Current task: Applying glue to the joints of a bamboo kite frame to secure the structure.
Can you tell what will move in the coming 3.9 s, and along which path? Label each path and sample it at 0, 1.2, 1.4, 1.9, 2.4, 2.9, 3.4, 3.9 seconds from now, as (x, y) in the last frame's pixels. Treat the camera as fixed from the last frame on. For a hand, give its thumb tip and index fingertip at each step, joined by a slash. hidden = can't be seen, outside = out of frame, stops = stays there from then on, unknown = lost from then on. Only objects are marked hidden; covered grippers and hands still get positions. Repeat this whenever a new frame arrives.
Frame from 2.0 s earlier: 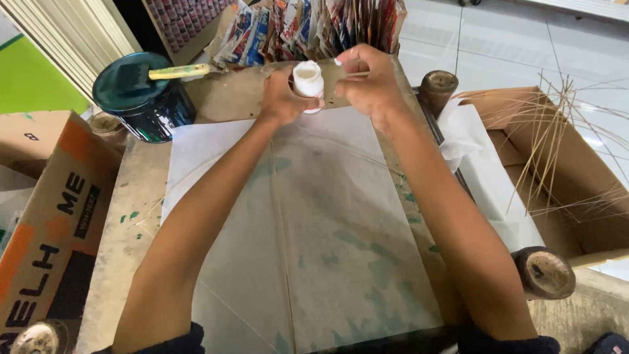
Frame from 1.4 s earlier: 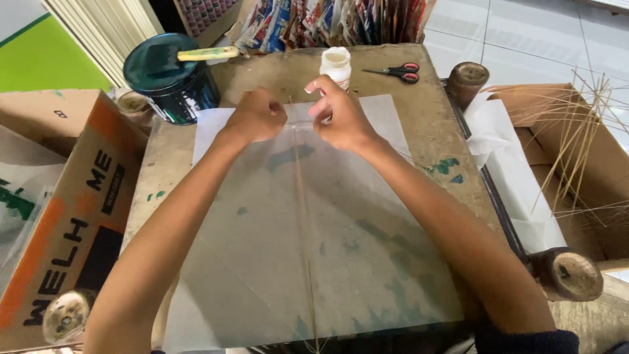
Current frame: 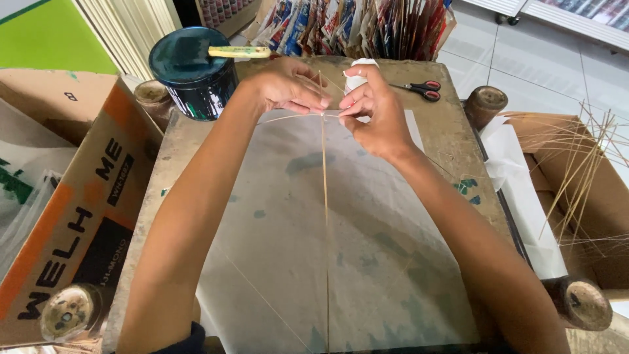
left hand: (327, 107)/(325, 90) (315, 126)/(317, 93) (317, 126)/(316, 94) (324, 116)/(301, 110) (323, 115)/(319, 113) (326, 122)/(328, 119) (325, 131)/(323, 117) (325, 131)/(322, 116)
right hand: (343, 119)/(346, 77) (327, 117)/(321, 81) (331, 118)/(324, 79) (333, 111)/(336, 67) (331, 108)/(337, 64) (333, 111)/(334, 73) (342, 93)/(327, 72) (341, 87)/(319, 69)

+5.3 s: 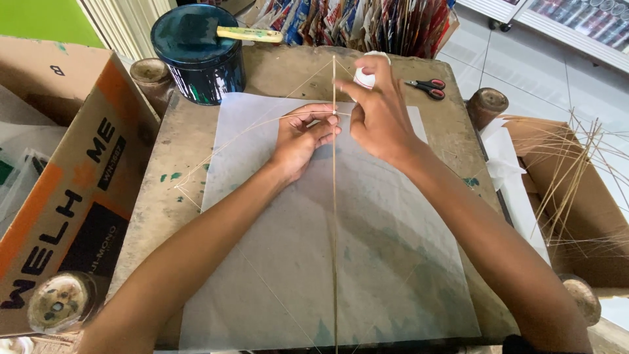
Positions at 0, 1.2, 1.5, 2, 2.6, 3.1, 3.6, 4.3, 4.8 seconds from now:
left hand: (336, 123)/(335, 110) (337, 118)/(334, 108) (336, 117)/(324, 109) (337, 121)/(321, 107) (337, 125)/(321, 111) stops
right hand: (366, 108)/(337, 82) (361, 119)/(334, 98) (362, 119)/(335, 107) (363, 125)/(333, 111) (370, 119)/(342, 104) (372, 112)/(336, 88) (363, 90)/(337, 55) (369, 96)/(340, 70) (360, 86)/(337, 62)

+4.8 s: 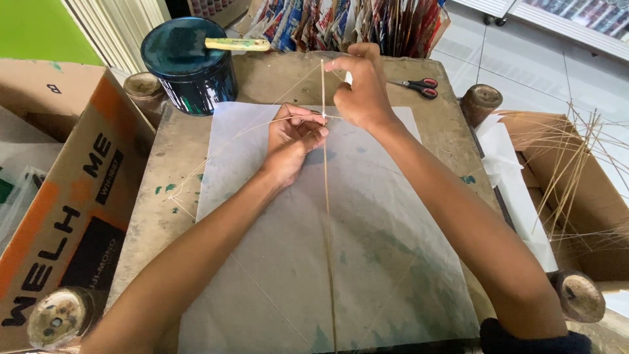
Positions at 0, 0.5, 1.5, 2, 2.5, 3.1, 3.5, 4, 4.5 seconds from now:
right hand: (349, 90)/(325, 67) (356, 111)/(324, 82) (354, 131)/(323, 116) (350, 90)/(320, 58) (349, 105)/(321, 85) (352, 130)/(327, 114) (355, 130)/(327, 116) (352, 128)/(325, 116) (356, 135)/(328, 123)

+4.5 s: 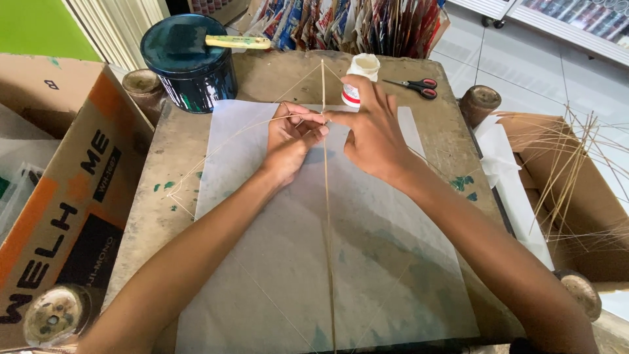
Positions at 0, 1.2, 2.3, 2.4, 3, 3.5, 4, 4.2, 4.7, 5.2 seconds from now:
small white glue jar with red label: (361, 80) (361, 80) (396, 78) (401, 82) (394, 120) (378, 138) (358, 151) (354, 155) (348, 158) (351, 160)
bamboo kite frame with string: (326, 192) (330, 193) (324, 195) (326, 193) (344, 192) (349, 191) (344, 190) (343, 190) stops
left hand: (327, 129)/(306, 111) (327, 124)/(309, 110) (340, 153)/(340, 136) (335, 152)/(344, 135) (336, 153)/(320, 128) (339, 157)/(344, 139) (351, 180)/(341, 124) (351, 179)/(347, 125) (350, 179)/(346, 130) (344, 181)/(351, 138)
right hand: (356, 134)/(329, 121) (363, 101)/(369, 71) (375, 94)/(428, 51) (380, 96)/(432, 53) (375, 137)/(427, 92) (364, 149)/(407, 127) (353, 167)/(368, 161) (350, 171)/(362, 166) (345, 186)/(358, 180) (338, 194)/(358, 187)

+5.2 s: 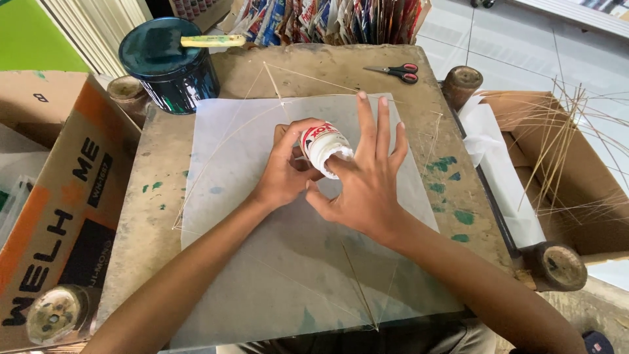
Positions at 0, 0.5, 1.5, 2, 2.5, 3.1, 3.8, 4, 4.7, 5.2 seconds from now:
small white glue jar with red label: (325, 148) (326, 149) (325, 144) (336, 135) (362, 111) (349, 127) (369, 105) (369, 105) (369, 105) hidden
bamboo kite frame with string: (316, 177) (315, 176) (317, 178) (317, 176) (329, 171) (326, 165) (323, 167) (321, 164) (322, 160) (322, 157)
left hand: (322, 169)/(323, 127) (329, 171)/(323, 128) (327, 165)/(316, 120) (327, 162)/(316, 115) (321, 155)/(296, 112) (321, 151)/(319, 122) (319, 153)/(325, 125) (315, 152)/(320, 119) (317, 146)/(322, 115) (320, 141)/(320, 118)
right hand: (311, 181)/(332, 173) (311, 183)/(335, 177) (313, 174)/(351, 123) (329, 153)/(364, 97) (349, 128)/(380, 70) (329, 131)/(329, 105) (318, 124)/(317, 90) (320, 119)/(318, 94) (324, 118)/(316, 89) (345, 104)/(315, 79)

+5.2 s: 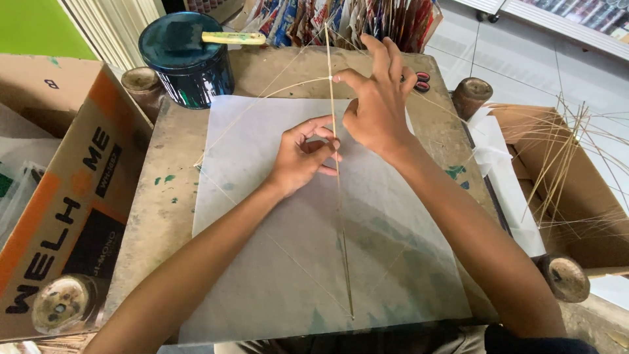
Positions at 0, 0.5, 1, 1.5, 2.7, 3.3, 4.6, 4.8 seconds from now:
right hand: (363, 108)/(336, 82) (357, 107)/(334, 86) (362, 105)/(337, 82) (361, 118)/(331, 99) (352, 131)/(328, 117) (352, 137)/(330, 116) (361, 116)/(330, 102) (358, 129)/(330, 119)

